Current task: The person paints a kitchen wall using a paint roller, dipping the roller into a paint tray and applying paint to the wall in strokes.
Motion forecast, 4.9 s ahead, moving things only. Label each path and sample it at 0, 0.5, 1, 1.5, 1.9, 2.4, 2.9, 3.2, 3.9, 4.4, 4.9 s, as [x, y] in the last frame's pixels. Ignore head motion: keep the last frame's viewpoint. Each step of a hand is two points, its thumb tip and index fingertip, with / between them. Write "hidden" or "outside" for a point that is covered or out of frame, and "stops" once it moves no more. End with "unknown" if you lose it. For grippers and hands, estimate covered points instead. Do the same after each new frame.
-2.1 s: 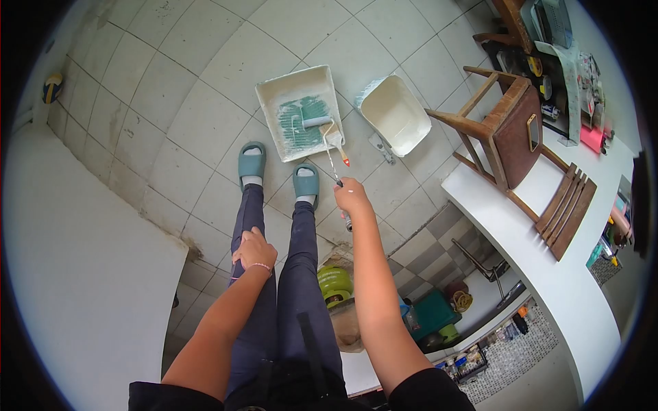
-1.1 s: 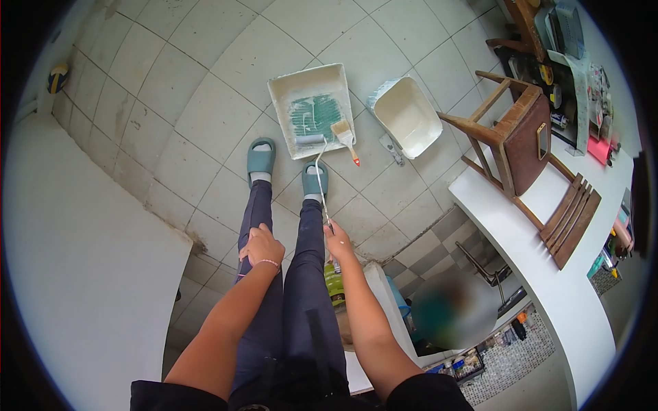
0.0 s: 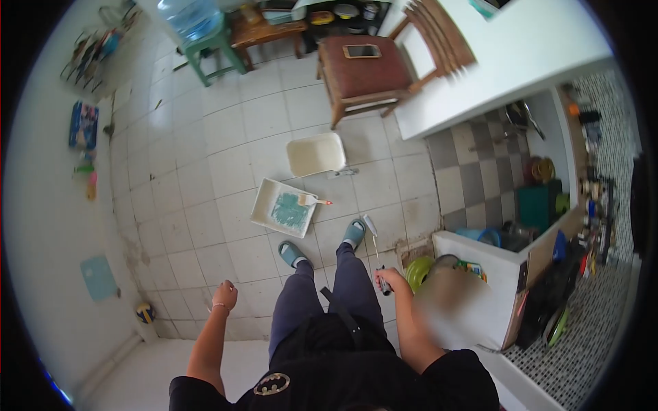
long-handled paint roller: [377, 254] [445, 243] [495, 205] [537, 172] [556, 109] [560, 73] [550, 55] [549, 46] [576, 70] [583, 90] [588, 130]
left hand: [234, 290]/[232, 288] [403, 261]/[399, 265] [488, 231]/[486, 227] [544, 149]/[539, 148] unknown
right hand: [373, 272]/[375, 278] [442, 275]/[444, 283] [483, 237]/[477, 245] [540, 210]/[539, 216] [570, 148]/[568, 151] [573, 106]/[573, 112] [557, 72]/[558, 77] [551, 52]/[550, 55] [562, 60]/[561, 62] [569, 78]/[569, 79] [576, 110]/[575, 111]

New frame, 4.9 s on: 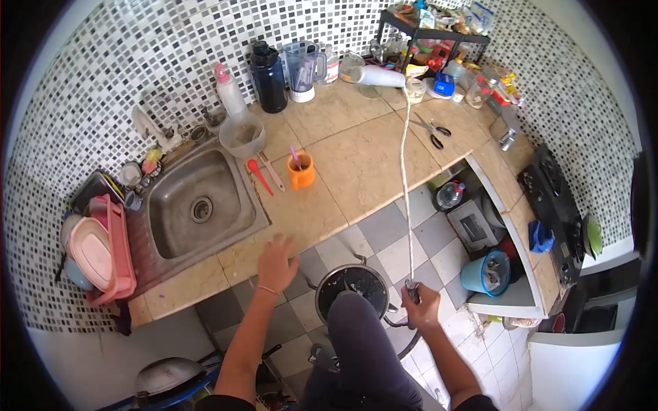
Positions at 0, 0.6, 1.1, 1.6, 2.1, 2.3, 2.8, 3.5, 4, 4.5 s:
long-handled paint roller: [406, 191] [478, 47] outside outside outside outside outside outside outside outside
left hand: [295, 261]/[291, 244] [244, 114]/[234, 97] unknown
right hand: [403, 290]/[410, 297] [525, 150]/[530, 159] [575, 87]/[580, 100] [580, 53]/[584, 76] [513, 7]/[526, 28] outside/[498, 11] outside outside outside outside

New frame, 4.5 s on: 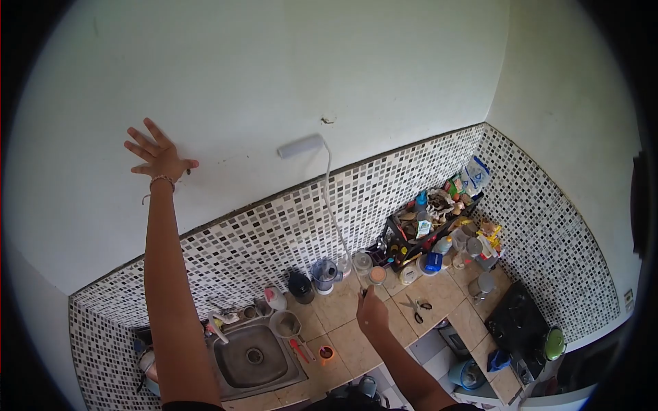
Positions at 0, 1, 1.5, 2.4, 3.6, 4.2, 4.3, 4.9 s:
long-handled paint roller: [332, 218] [333, 237] [333, 213] [334, 200] [332, 188] [316, 67] [318, 81] [329, 143]
right hand: [360, 295]/[369, 289] [354, 309]/[368, 302] [358, 297]/[371, 289] [365, 286]/[378, 277] [358, 276]/[370, 271] [342, 177]/[363, 164] [343, 189]/[364, 178] [356, 244]/[368, 241]

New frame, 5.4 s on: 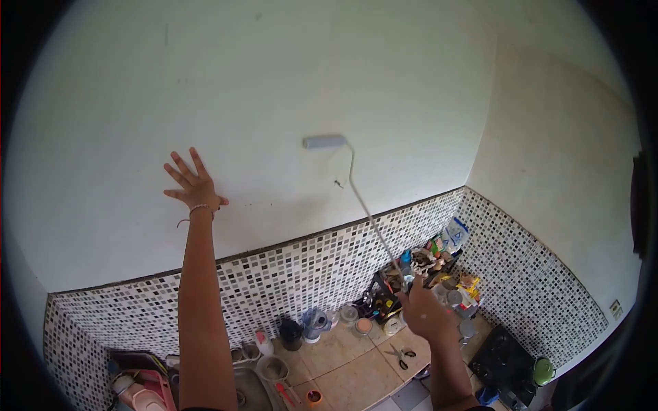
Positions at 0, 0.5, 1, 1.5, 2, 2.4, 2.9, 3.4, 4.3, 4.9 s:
long-handled paint roller: [368, 213] [372, 163] [380, 100] [376, 69] [371, 113] [359, 141] [359, 89] [339, 201] [406, 72] [385, 37]
right hand: [403, 289]/[420, 274] [403, 251]/[419, 250] [411, 180]/[429, 189] [400, 141]/[418, 154] [399, 201]/[416, 187] [381, 239]/[400, 216] [375, 179]/[389, 165] [357, 290]/[372, 273] [418, 156]/[428, 115] [402, 85]/[401, 50]

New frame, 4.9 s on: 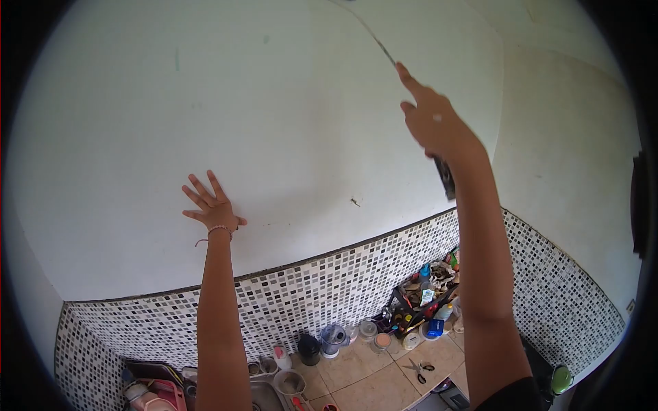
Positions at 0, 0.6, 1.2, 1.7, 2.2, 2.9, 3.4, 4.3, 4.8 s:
long-handled paint roller: [389, 55] outside outside [389, 11] [413, 5] outside outside outside outside
right hand: [409, 105]/[406, 68] [408, 10]/outside [414, 13]/outside [425, 41]/[411, 17] outside [400, 23]/outside outside outside outside

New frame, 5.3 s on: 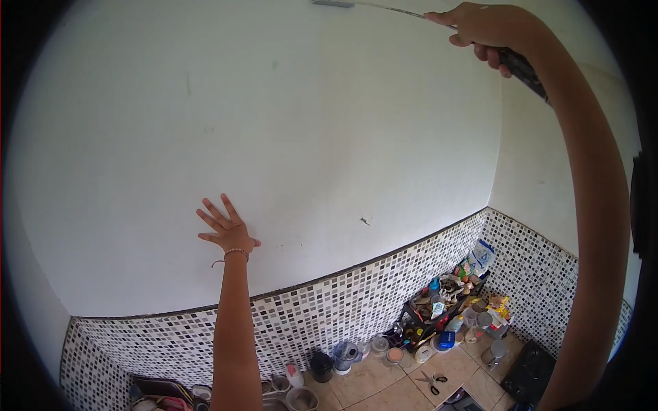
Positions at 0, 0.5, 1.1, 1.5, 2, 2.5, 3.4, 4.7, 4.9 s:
long-handled paint roller: [419, 15] [430, 26] outside [393, 22] [399, 68] [397, 50] outside [353, 196] [361, 187]
right hand: [462, 38]/[456, 27] [404, 6]/[417, 19] [421, 11]/[426, 15] [432, 53]/[407, 25] [438, 134]/[418, 91] [429, 96]/[412, 58] [375, 28]/[367, 8] [371, 285]/[380, 247] [388, 270]/[393, 234]

